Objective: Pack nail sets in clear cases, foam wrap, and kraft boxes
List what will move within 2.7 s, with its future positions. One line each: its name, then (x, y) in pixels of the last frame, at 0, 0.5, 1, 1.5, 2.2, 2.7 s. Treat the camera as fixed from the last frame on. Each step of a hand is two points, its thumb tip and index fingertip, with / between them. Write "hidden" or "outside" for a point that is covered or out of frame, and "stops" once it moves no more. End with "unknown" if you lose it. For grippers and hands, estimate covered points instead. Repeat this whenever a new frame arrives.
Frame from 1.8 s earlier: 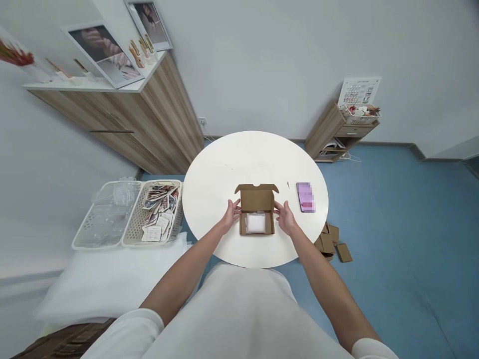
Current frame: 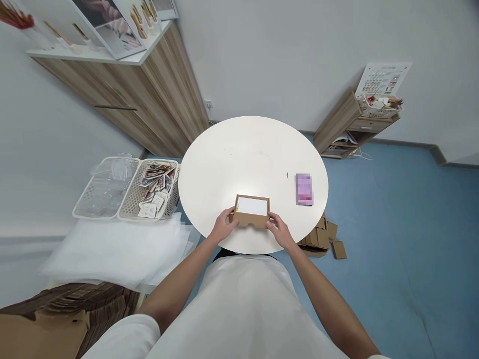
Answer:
kraft box with white label: (251, 210) (258, 206) (258, 204) (259, 208) (253, 213) (255, 226)
left hand: (237, 220)/(235, 206) (242, 208)/(241, 196) (242, 205)/(242, 194) (241, 202)/(242, 200) (237, 219)/(238, 210) (243, 228)/(240, 216)
right hand: (268, 223)/(268, 213) (279, 206)/(275, 198) (278, 198)/(272, 202) (278, 204)/(274, 202) (271, 222)/(272, 212) (269, 234)/(274, 227)

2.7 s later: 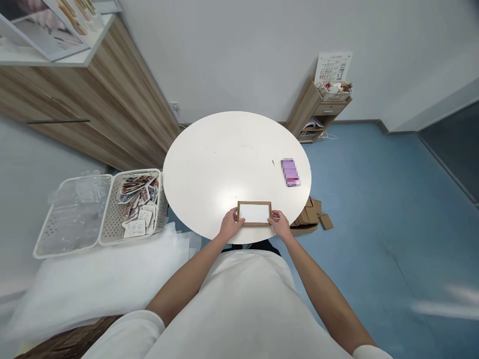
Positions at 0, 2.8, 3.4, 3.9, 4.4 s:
kraft box with white label: (254, 213) (312, 202) stops
right hand: (269, 218)/(271, 211) (190, 237)/(174, 233) (177, 233)/(170, 230) (148, 228)/(145, 223) (150, 225)/(149, 222)

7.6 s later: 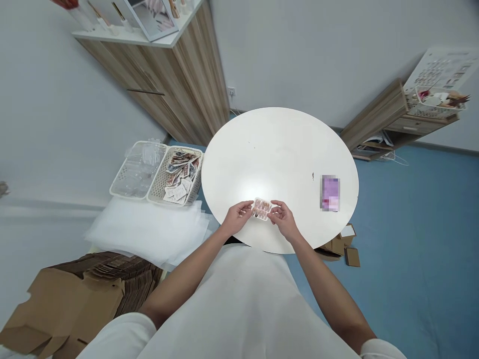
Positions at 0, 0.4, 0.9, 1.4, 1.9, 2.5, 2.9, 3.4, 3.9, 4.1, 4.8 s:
card of pink press-on nails: (261, 209) (236, 201) (222, 197) (219, 196) (215, 185) stops
left hand: (252, 211)/(253, 203) (233, 208)/(231, 197) (219, 203)/(217, 196) (216, 207)/(215, 196) (212, 197)/(210, 185) (207, 198)/(206, 188) (201, 209)/(200, 202) (179, 234)/(178, 227) (133, 225)/(131, 219) (123, 214)/(122, 208) (134, 161)/(131, 158)
right hand: (270, 215)/(272, 204) (242, 202)/(244, 201) (229, 198)/(230, 196) (223, 206)/(227, 196) (218, 195)/(222, 186) (219, 197)/(222, 189) (226, 212)/(227, 208) (203, 217)/(203, 215) (146, 213)/(150, 204) (138, 196)/(143, 188) (135, 156)/(136, 148)

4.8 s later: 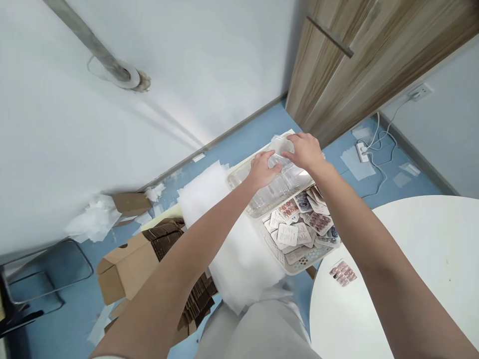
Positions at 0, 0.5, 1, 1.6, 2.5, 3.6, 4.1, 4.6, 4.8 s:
clear hinged plastic case: (281, 151) (276, 156) (260, 244) outside outside outside outside outside outside
left hand: (279, 165)/(275, 153) (274, 168)/(267, 151) (254, 258)/(246, 231) outside outside outside outside outside outside
right hand: (281, 152)/(286, 140) (284, 151)/(284, 140) (281, 274)/(287, 248) outside outside outside outside outside outside

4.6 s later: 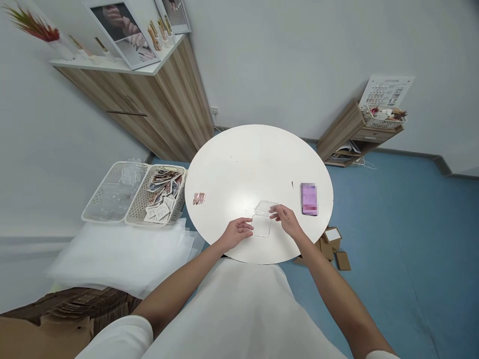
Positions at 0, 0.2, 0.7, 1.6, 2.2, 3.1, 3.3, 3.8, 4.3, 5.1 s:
card of pink press-on nails: (199, 198) (199, 198) (199, 198) (199, 198) (199, 198) (199, 198) (199, 198) (199, 199) (201, 200) (211, 204)
left hand: (253, 233)/(253, 221) (254, 235)/(254, 223) (254, 232)/(253, 220) (250, 233)/(252, 225) (252, 231)/(251, 221) (245, 233)/(244, 222) (226, 230)/(228, 222) (194, 208)/(195, 193) (195, 207)/(199, 194) (204, 211)/(207, 196)
right hand: (277, 206)/(270, 210) (275, 206)/(267, 209) (274, 223)/(274, 213) (261, 234)/(261, 226) (264, 232)/(262, 226) (267, 231)/(272, 222) (257, 230)/(263, 220) (208, 209)/(210, 197) (206, 206)/(208, 193) (214, 210)/(218, 196)

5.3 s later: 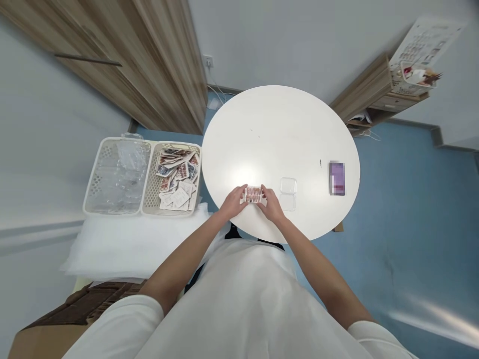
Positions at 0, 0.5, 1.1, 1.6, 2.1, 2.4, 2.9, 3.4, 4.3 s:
card of pink press-on nails: (254, 194) (290, 205) (288, 203) (288, 202) (286, 210) (286, 215) (285, 222) (287, 223) (294, 224)
clear hinged plastic case: (288, 193) (288, 193) (288, 193) (288, 194) (287, 202) (287, 206) (286, 212) (289, 215) (293, 224)
left hand: (247, 203)/(250, 186) (284, 215)/(285, 198) (282, 211)/(283, 196) (282, 213)/(281, 195) (278, 211)/(278, 204) (278, 216)/(276, 207) (277, 223)/(275, 213) (278, 221)/(277, 213) (287, 227)/(284, 215)
right hand: (258, 204)/(261, 185) (293, 215)/(293, 199) (292, 212)/(292, 196) (292, 213)/(295, 195) (293, 216)/(294, 203) (296, 222)/(295, 209) (297, 211)/(292, 204) (314, 210)/(300, 205) (301, 231)/(303, 214)

